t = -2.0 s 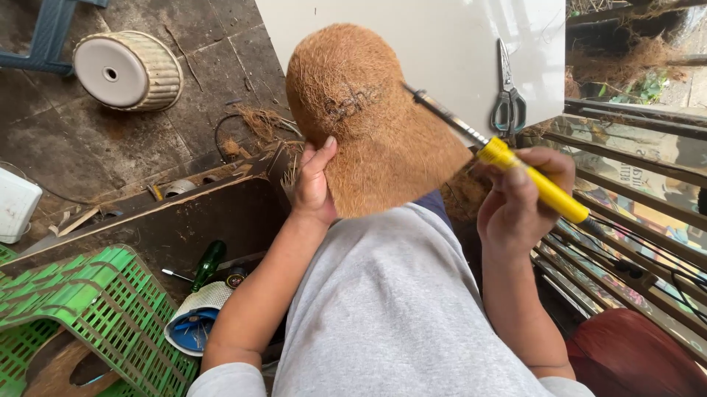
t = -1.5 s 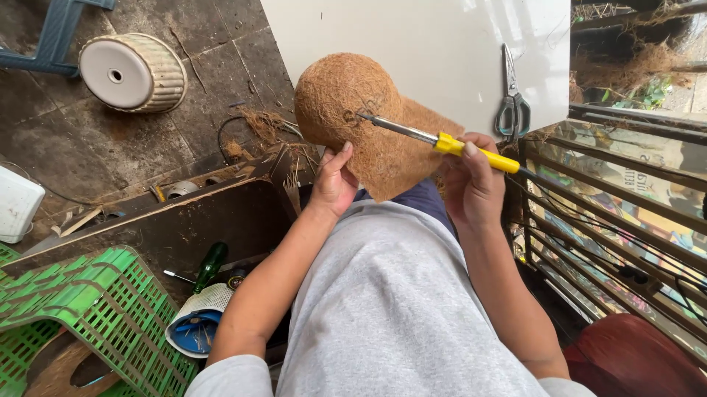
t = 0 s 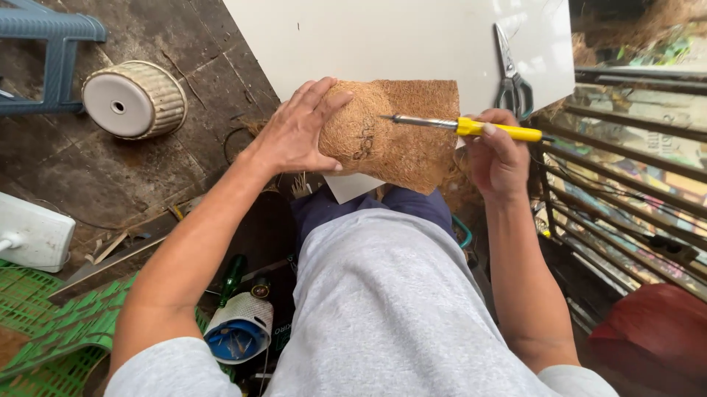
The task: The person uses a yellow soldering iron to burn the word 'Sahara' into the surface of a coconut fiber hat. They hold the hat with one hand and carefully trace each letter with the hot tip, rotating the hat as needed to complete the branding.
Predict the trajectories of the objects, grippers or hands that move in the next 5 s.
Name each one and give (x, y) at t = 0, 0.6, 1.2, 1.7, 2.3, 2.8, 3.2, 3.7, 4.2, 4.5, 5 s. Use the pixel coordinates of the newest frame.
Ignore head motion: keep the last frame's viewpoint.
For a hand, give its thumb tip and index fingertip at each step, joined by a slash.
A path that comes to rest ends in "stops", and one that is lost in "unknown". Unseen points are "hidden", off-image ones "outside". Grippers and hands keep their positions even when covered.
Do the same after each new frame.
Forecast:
brown coconut fiber cap: (387, 130) (387, 107) (373, 158) (355, 181) (359, 189) (355, 188) (352, 186) (349, 189) (348, 186) (347, 184) (345, 181)
yellow soldering iron: (466, 127) (504, 137) (548, 138) (549, 183) (543, 176) (530, 173) (522, 169) (514, 180) (510, 178) (507, 176) (505, 171)
left hand: (335, 172)/(353, 94) (343, 191)/(309, 90) (297, 220)/(293, 104) (270, 244)/(258, 116) (269, 239)/(252, 130) (266, 239)/(245, 128) (265, 237)/(243, 130) (266, 238)/(241, 133) (265, 236)/(241, 132) (263, 234)/(238, 128) (263, 229)/(235, 127)
right hand: (485, 127)/(482, 118) (519, 148)/(525, 119) (579, 150)/(589, 109) (563, 198)/(579, 164) (558, 196)/(579, 154) (548, 193)/(567, 155) (542, 192)/(570, 149) (524, 201)/(539, 161) (517, 201)/(533, 157) (517, 197)/(536, 159) (515, 193)/(533, 153)

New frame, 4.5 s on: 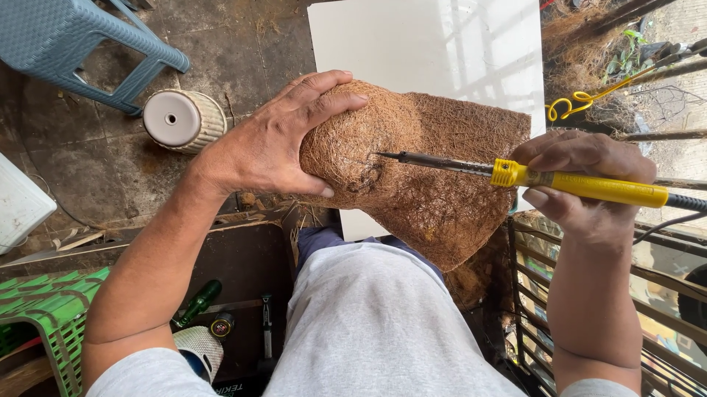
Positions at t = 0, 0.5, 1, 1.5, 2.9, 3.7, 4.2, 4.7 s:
brown coconut fiber cap: (411, 164) (410, 162) (409, 162) (410, 159) (407, 154) (406, 148) stops
left hand: (326, 195)/(363, 100) (327, 192)/(361, 99) (329, 192)/(361, 99) (330, 192)/(360, 97) (328, 186)/(357, 94) (331, 184)/(354, 92) (331, 183)/(353, 90) (329, 182)/(351, 86)
right hand: (528, 190)/(542, 166) (527, 188)/(540, 165) (526, 189)/(540, 163) (526, 187)/(537, 159) (522, 184)/(536, 156) (519, 186)/(535, 160) (515, 183)/(534, 157) (513, 177)/(530, 151)

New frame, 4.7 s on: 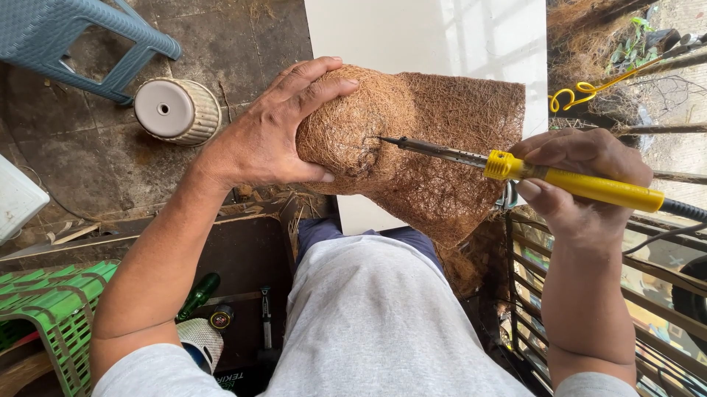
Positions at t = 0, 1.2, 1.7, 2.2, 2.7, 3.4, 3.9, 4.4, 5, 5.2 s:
brown coconut fiber cap: (407, 143) (406, 144) (386, 150) (383, 147) (381, 147) (396, 145) (440, 163) (458, 185) (462, 195) (446, 195)
yellow soldering iron: (519, 170) (577, 163) (594, 183) (595, 179) (595, 184) (585, 176) (587, 174) (554, 127) (524, 130) (546, 156)
left hand: (329, 182)/(352, 84) (340, 186)/(369, 93) (365, 145)/(413, 148) (383, 191)/(346, 161) (385, 188)/(350, 164) (400, 146)/(351, 128) (443, 160)/(401, 134) (433, 173)/(422, 157) (433, 178)/(452, 181) (417, 187)/(419, 182)
right hand: (520, 181)/(537, 154) (607, 169)/(628, 158) (618, 190)/(617, 185) (615, 184)/(613, 182) (619, 189)/(605, 182) (612, 182)/(596, 175) (610, 179)/(597, 173) (571, 136)/(558, 135) (539, 135)/(530, 135) (566, 161)/(563, 155)

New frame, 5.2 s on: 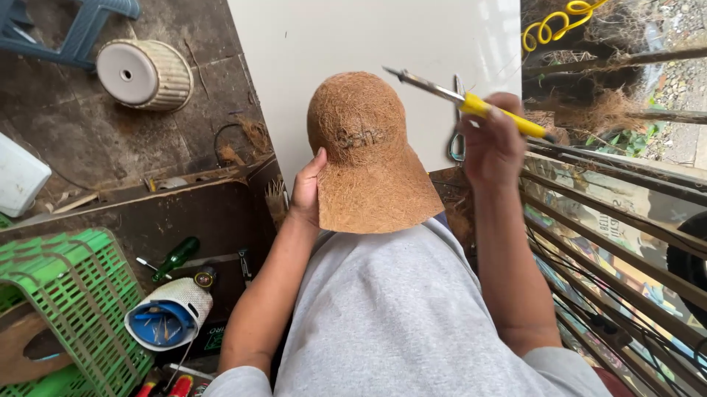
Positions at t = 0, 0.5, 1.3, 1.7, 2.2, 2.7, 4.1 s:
brown coconut fiber cap: (367, 157) (350, 179) (347, 189) stops
yellow soldering iron: (473, 105) (502, 172) (514, 161) (514, 157) (511, 153) stops
left hand: (325, 150)/(342, 143) (305, 163)/(345, 150) stops
right hand: (493, 111)/(493, 103) (514, 181)/(523, 163) (518, 171)/(524, 151) (521, 170)/(523, 147) (517, 165)/(522, 143) (516, 163)/(522, 143) (511, 163)/(522, 142)

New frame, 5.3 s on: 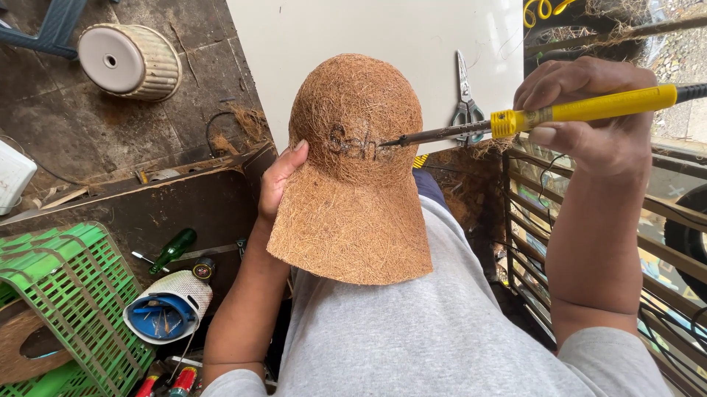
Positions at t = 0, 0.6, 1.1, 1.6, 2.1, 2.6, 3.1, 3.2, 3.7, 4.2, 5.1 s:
yellow soldering iron: (525, 120) (524, 124) (522, 125) (521, 123) (521, 125) (518, 128) (513, 128) (513, 127) (508, 128) (500, 130) (485, 147)
right hand: (528, 129)/(535, 108) (526, 133)/(536, 113) (528, 135)/(537, 112) (524, 134)/(536, 111) (522, 134)/(532, 113) (521, 138)/(529, 115) (517, 139)/(526, 115) (516, 140)/(526, 115) (513, 138)/(525, 116) (503, 140)/(518, 120) (486, 156)/(502, 140)

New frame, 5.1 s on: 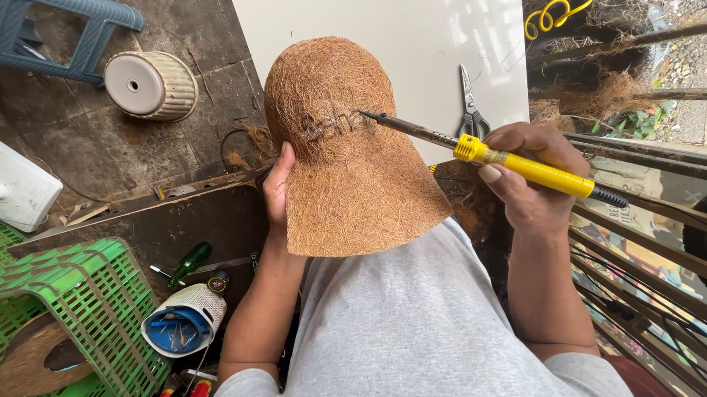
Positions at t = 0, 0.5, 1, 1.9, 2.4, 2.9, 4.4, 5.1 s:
yellow soldering iron: (485, 156) (480, 158) (477, 157) (474, 159) (472, 160) (471, 170) (465, 180) (466, 178)
right hand: (486, 164)/(501, 149) (480, 166)/(496, 151) (477, 166)/(495, 151) (476, 168)/(495, 154) (474, 169)/(493, 156) (470, 180)/(487, 166) (457, 189)/(476, 168) (457, 187)/(475, 166)

